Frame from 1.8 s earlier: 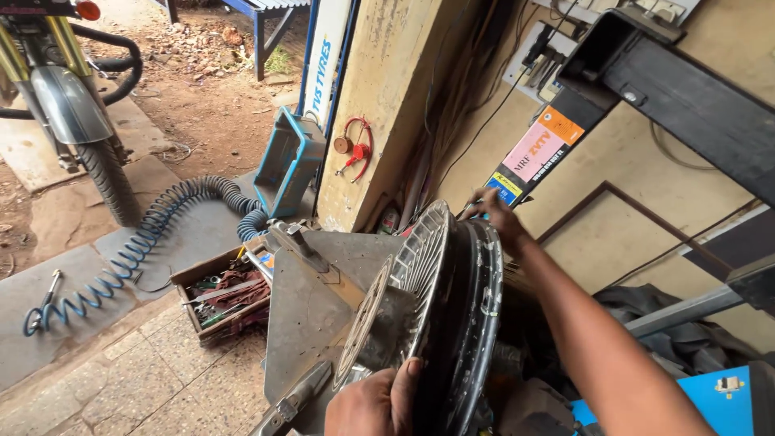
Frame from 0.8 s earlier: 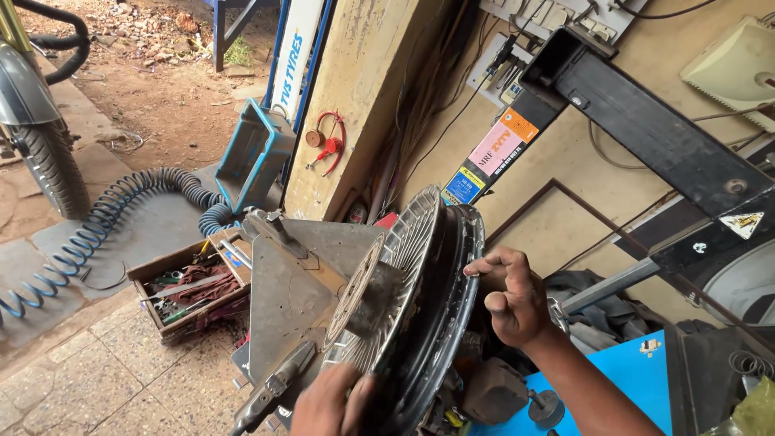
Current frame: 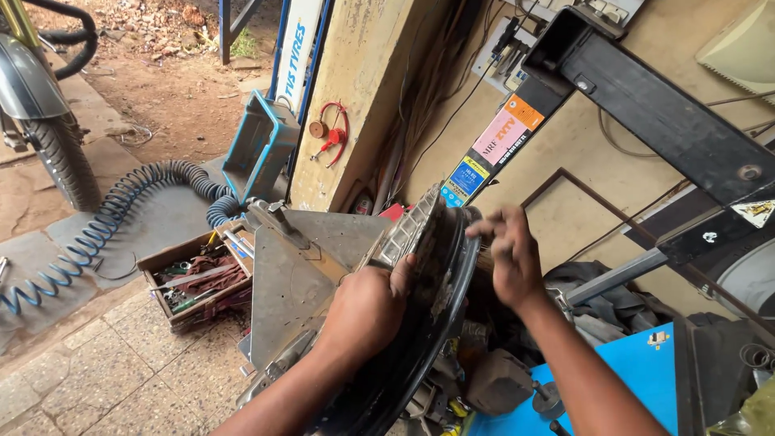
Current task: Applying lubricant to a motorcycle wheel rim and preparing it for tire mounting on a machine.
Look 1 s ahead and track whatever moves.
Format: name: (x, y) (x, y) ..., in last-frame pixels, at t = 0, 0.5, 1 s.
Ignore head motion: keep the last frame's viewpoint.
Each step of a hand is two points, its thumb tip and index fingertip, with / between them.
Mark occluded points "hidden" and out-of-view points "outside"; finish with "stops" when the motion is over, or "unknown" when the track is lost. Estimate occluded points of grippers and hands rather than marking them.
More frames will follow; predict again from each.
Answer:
right hand: (501, 240)/(490, 218) (437, 412)/(440, 347) (493, 182)/(474, 187)

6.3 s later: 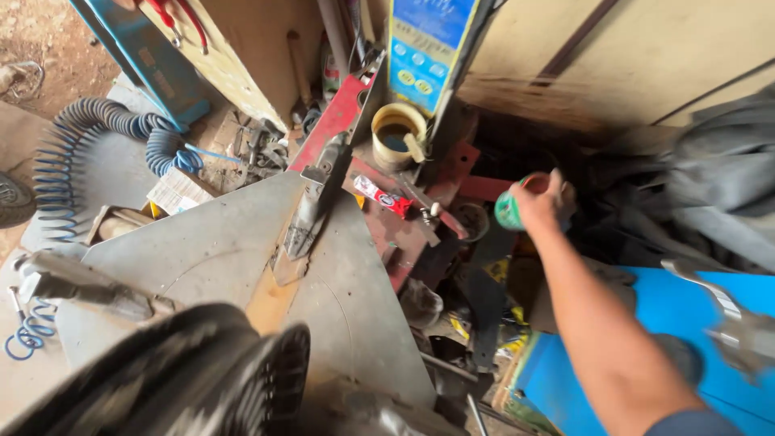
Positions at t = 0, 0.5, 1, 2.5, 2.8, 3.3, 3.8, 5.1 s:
spoked motorcycle wheel rim: hidden hidden outside outside outside (286, 333) (275, 329) (236, 379)
right hand: (510, 187)/(554, 165) (508, 174)/(519, 166) (442, 373)/(438, 362) unknown

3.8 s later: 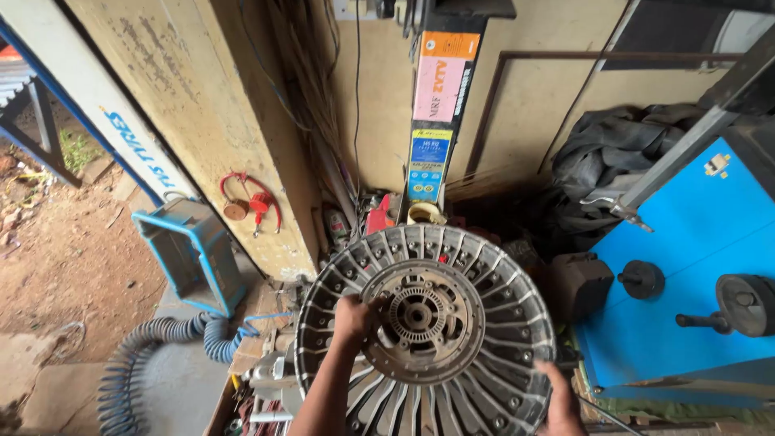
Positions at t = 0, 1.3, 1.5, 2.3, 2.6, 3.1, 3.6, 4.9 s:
spoked motorcycle wheel rim: (421, 333) (432, 332) (433, 335) (425, 346) (424, 340) (425, 343) (429, 345) (423, 374)
left hand: (382, 299)/(379, 307) (356, 424)/(374, 434) (355, 418)/(374, 431) outside outside outside outside outside
right hand: (539, 371)/(524, 372) (545, 318)/(522, 318) (546, 319)/(524, 319) (540, 412)/(520, 410) (536, 414)/(518, 412) (528, 419)/(510, 409) (533, 424)/(516, 417) outside/(519, 422)

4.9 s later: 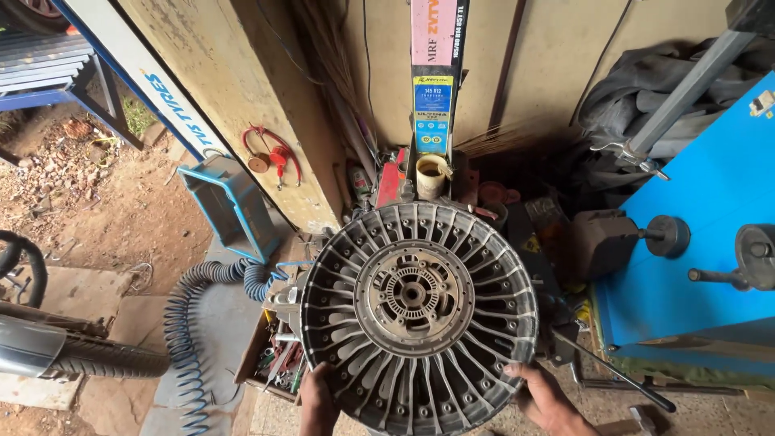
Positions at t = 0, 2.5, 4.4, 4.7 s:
spoked motorcycle wheel rim: (417, 312) (414, 329) stops
black motorcycle tire: hidden outside (455, 248) (374, 257)
left hand: (327, 363)/(334, 364) outside unknown

